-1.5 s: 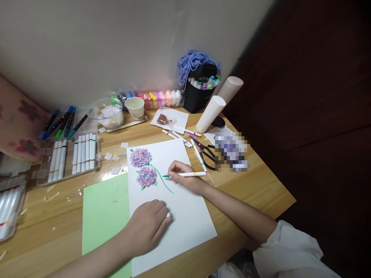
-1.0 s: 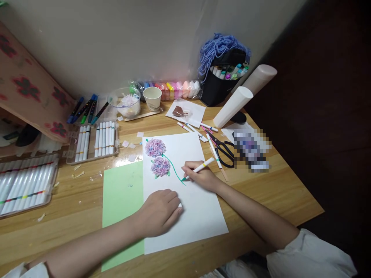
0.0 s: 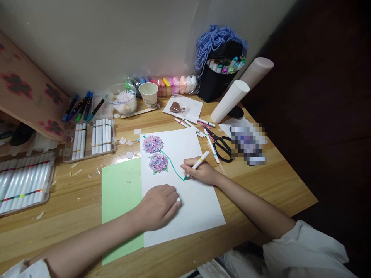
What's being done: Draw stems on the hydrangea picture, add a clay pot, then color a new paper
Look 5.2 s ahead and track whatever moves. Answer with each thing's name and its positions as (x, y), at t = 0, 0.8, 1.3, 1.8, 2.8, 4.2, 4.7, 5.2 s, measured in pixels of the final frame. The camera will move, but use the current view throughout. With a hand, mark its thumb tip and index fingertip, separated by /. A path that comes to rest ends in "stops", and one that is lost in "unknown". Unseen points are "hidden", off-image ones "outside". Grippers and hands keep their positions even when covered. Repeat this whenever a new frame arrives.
white-barreled green marker: (198, 164) (197, 164) (197, 163) (200, 151) (178, 137) (183, 148) (188, 141) (181, 134)
right hand: (181, 166)/(188, 177) (181, 168)/(190, 177) (181, 167)/(191, 175) (184, 154)/(185, 152) (169, 134)/(166, 133) (177, 140)/(172, 151) (183, 135)/(179, 135) (168, 132)/(175, 136)

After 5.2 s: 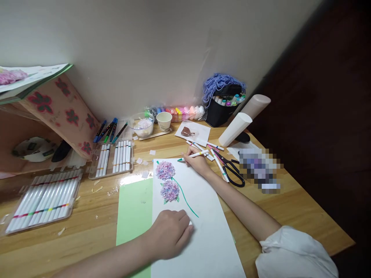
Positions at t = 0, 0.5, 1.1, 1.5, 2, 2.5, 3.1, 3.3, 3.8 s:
white-barreled green marker: (194, 156) (198, 154) (199, 154) stops
right hand: (182, 154)/(189, 158) (188, 151)/(194, 156) (189, 152)/(195, 157) (189, 153)/(195, 157) (191, 152)/(196, 156) (192, 155)/(198, 156) (193, 155)/(200, 156) (191, 151)/(196, 156) (190, 151)/(196, 155)

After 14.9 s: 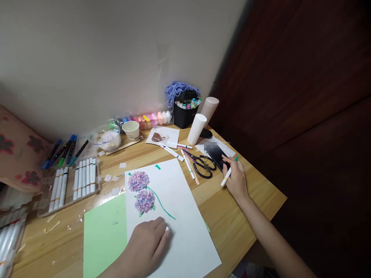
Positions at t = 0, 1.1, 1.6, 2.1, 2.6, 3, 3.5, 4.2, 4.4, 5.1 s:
white-barreled green marker: (228, 173) (191, 167) (173, 158) stops
right hand: (224, 165)/(221, 158) (181, 162)/(177, 165) (162, 159)/(167, 165) stops

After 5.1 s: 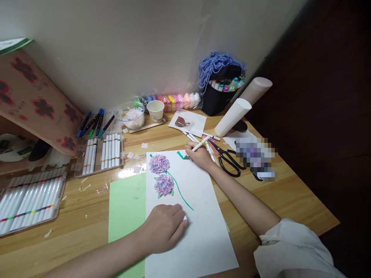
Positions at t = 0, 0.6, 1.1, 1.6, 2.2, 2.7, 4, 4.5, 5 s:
white-barreled green marker: (198, 146) (199, 145) (211, 184) (212, 196) (211, 217) (128, 151) hidden hidden hidden
white marker cap: (185, 218) (185, 217) (179, 206) (179, 204) hidden hidden hidden hidden hidden
brown clay in clear wrapper: (181, 121) (181, 121) (181, 121) (181, 121) (181, 121) (181, 121) (178, 122) (181, 120) (189, 140)
left hand: (185, 220)/(180, 226) (185, 219)/(179, 227) (181, 207)/(175, 216) (180, 205)/(177, 214) (186, 229)/(179, 232) (128, 164)/(128, 175) (180, 129)/(183, 117) (184, 124)/(184, 118) (194, 146)/(191, 135)
right hand: (186, 148)/(193, 154) (186, 146)/(193, 153) (198, 187)/(196, 184) (198, 202)/(197, 197) (192, 226)/(193, 227) (162, 178)/(158, 170) unknown

